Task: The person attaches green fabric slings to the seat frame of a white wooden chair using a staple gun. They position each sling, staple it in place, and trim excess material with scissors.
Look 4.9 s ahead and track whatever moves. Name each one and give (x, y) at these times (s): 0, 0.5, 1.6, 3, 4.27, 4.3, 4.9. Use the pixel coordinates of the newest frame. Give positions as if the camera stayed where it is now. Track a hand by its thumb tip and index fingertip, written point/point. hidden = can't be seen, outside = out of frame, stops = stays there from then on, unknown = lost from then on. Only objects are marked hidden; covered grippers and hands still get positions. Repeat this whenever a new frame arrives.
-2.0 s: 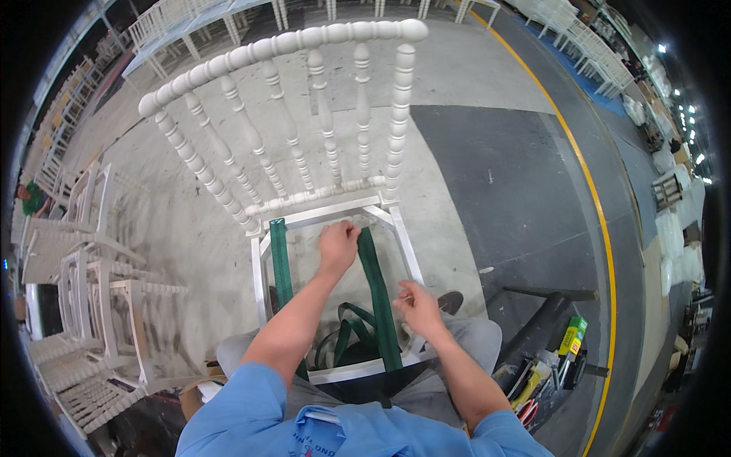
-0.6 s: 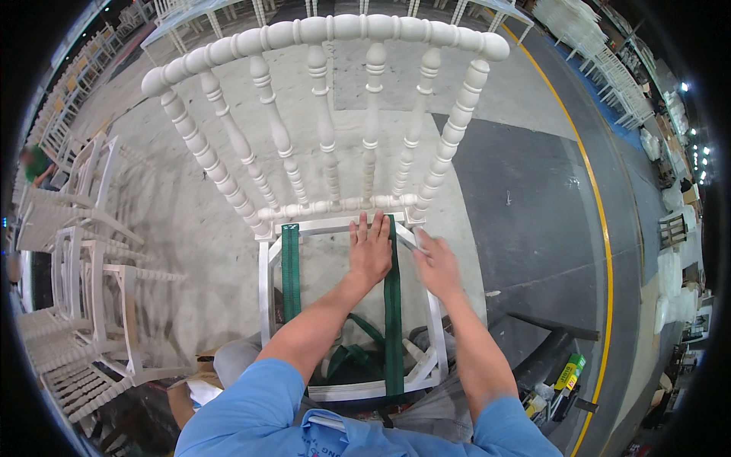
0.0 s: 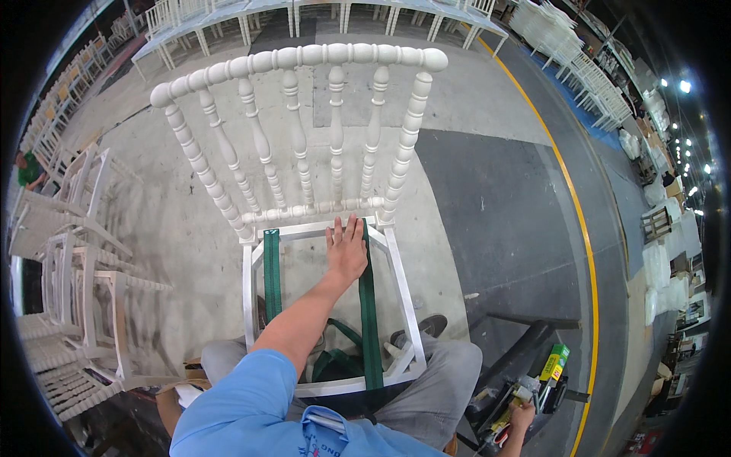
green webbing strap: (369, 311) (373, 306) (377, 308) (385, 308) (375, 301) stops
yellow pneumatic staple gun: (516, 402) (518, 382) (331, 232) (314, 235) (534, 440) (532, 433) (520, 412)
strip of staples: hidden hidden hidden hidden outside outside (544, 413)
left hand: (363, 241)/(359, 217) (365, 243)/(361, 219) (368, 247)/(363, 218) (370, 244)/(369, 247) (459, 409)/(475, 393) (463, 412)/(480, 392) (462, 399)/(471, 361)
right hand: (511, 405)/(524, 403) (514, 382)/(528, 367) (371, 229)/(375, 234) (363, 231)/(366, 237) (506, 353)/(472, 351) (506, 353)/(471, 352) (537, 413)/(538, 411)

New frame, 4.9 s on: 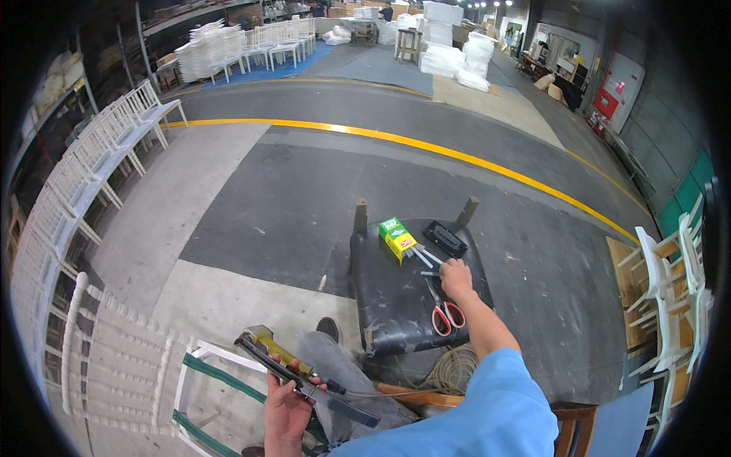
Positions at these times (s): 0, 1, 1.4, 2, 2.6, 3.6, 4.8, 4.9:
green webbing strap: (228, 380) (228, 380) (228, 380) (228, 380) (228, 380) (257, 376) (238, 384) (231, 389)
yellow pneumatic staple gun: (283, 363) (252, 387) (255, 391) (241, 371) (228, 402) (189, 363) (260, 299) (320, 282)
strip of staples: (432, 274) (198, 418) hidden hidden hidden hidden hidden hidden
left hand: (292, 384)/(274, 357) (303, 390)/(270, 364) (300, 391)/(269, 368) (288, 413)/(286, 402) (234, 413)/(236, 395) (228, 366)/(233, 372) (231, 383)/(239, 380) (244, 398)/(250, 395)
right hand: (442, 273)/(441, 271) (263, 378)/(261, 373) (260, 346)/(262, 343) (238, 332)/(246, 348) (223, 383)/(228, 382) (182, 359)/(189, 357) (259, 288)/(272, 281) (307, 268)/(320, 262)

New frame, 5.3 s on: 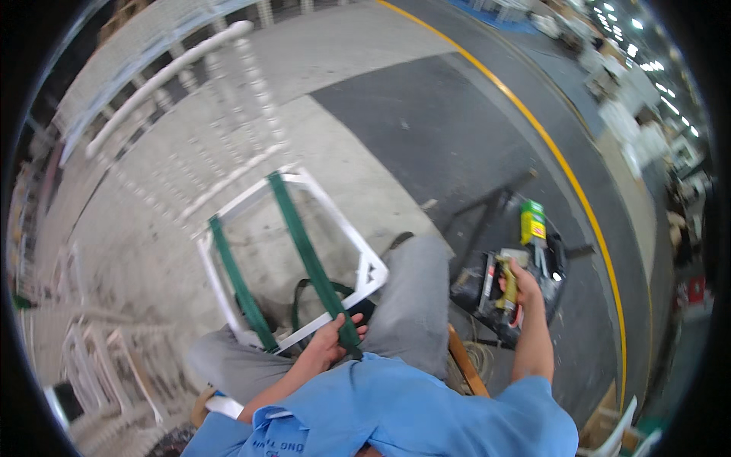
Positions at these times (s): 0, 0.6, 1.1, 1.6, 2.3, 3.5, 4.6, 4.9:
green webbing strap: (308, 254) (289, 242) (308, 227) (300, 228) (294, 225) (289, 247) (289, 246) (290, 231)
left hand: (340, 312)/(358, 316) (318, 291)/(330, 289) (360, 302)/(355, 301) (352, 281)/(331, 288) (346, 278)/(325, 288) (344, 279)/(350, 286) (328, 269)/(335, 269) (329, 242)/(342, 246)
right hand: (509, 257)/(501, 265) (433, 245)/(432, 249) (353, 292)/(364, 294) (354, 295)/(353, 287) (357, 263)/(339, 260) (356, 258)/(343, 258) (339, 274)/(329, 282) (373, 273)/(371, 274)

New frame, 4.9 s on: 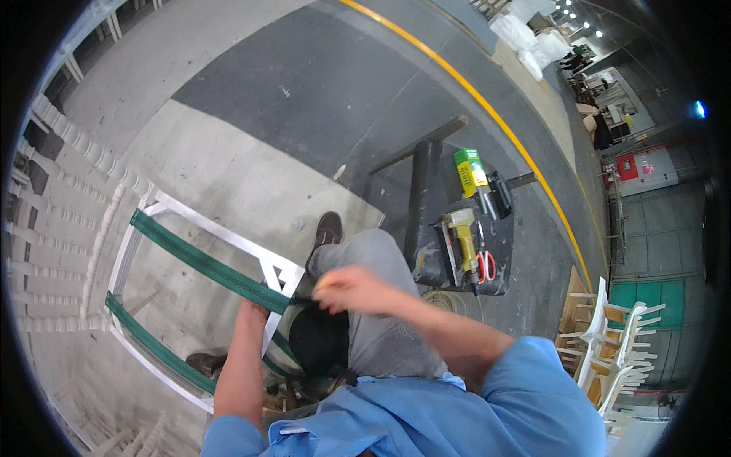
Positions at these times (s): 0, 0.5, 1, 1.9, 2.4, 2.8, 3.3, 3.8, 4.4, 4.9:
green webbing strap: (208, 266) (220, 252) (228, 240) (228, 236) (207, 247) (208, 257) (217, 262) (212, 249) stops
yellow pneumatic staple gun: (461, 240) (476, 245) (331, 305) (309, 323) (348, 316) (383, 324) (382, 329) (308, 328) (296, 333) (316, 355)
left hand: (255, 261)/(270, 259) (262, 260)/(278, 256) (272, 253)/(286, 249) (281, 255)/(293, 253) (253, 292)/(251, 292) (309, 311)/(288, 299) (300, 325)/(302, 327) (256, 292)/(266, 284) (256, 289)/(266, 282) (262, 296)/(272, 288)
right hand: (320, 297)/(317, 296) (468, 246)/(470, 235) (316, 320)/(323, 308) (292, 328)/(305, 316) (321, 317)/(324, 292) (353, 319)/(349, 287) (349, 304)/(350, 295) (292, 304)/(305, 300) (291, 311)/(302, 304) (304, 316)/(308, 306)

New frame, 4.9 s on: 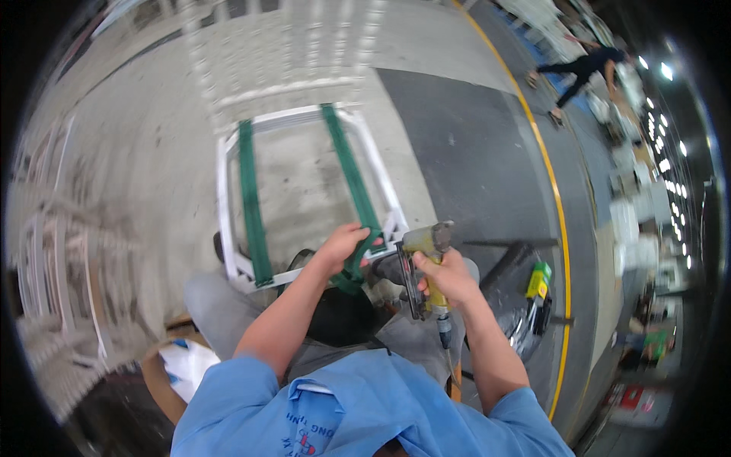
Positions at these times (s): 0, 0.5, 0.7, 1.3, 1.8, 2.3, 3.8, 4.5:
green webbing strap: (352, 177) (388, 200) (385, 194) (395, 195) (396, 197) (392, 178) (425, 213) (425, 213)
green webbing strap: hidden hidden hidden hidden hidden hidden (310, 266) (322, 244)
yellow pneumatic staple gun: (429, 266) (528, 329) (519, 323) stops
red-handled scissors: hidden hidden hidden (511, 346) (557, 320) (480, 239) (526, 316) (541, 351)
left hand: (367, 230)/(374, 234) (368, 267)/(362, 247) (362, 265)/(353, 249) (368, 264)/(359, 251) (368, 252)/(366, 247) (353, 224)/(360, 228) (308, 246)/(302, 240) (330, 234)/(329, 237)
right hand: (408, 255)/(408, 255) (522, 304)/(513, 306) (512, 298)/(500, 302) (495, 350)/(510, 343) (527, 308)/(536, 303) (446, 248)/(449, 225) (503, 314)/(518, 312) (425, 272)/(433, 253)

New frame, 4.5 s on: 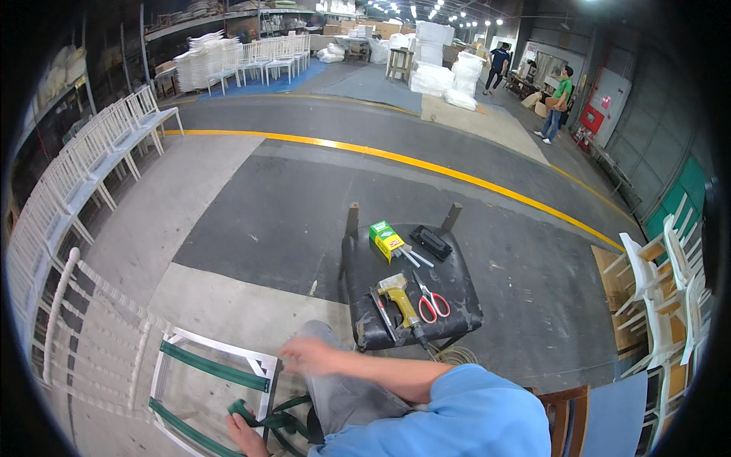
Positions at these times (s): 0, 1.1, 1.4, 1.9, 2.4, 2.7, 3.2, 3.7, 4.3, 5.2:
green webbing strap: (244, 414) (224, 448) (257, 443) (274, 427) (250, 412) (256, 411) (242, 417) (241, 422) (257, 418) (242, 397)
left hand: (239, 406)/(246, 405) (160, 423)/(162, 407) (220, 422)/(236, 419) (269, 416)/(278, 413) (227, 404)/(233, 393) (235, 411)/(241, 415) (241, 421)/(243, 418) (238, 420)/(242, 416) (237, 419)/(242, 417) (206, 391)/(201, 391)
right hand: (302, 367)/(294, 351) (295, 455)/(276, 450) (286, 417)/(276, 412) (297, 414)/(290, 410) (262, 424)/(259, 422) (268, 422)/(270, 418) (241, 415)/(245, 411) (237, 413)/(232, 405) (243, 408)/(236, 404) (199, 376)/(199, 375)

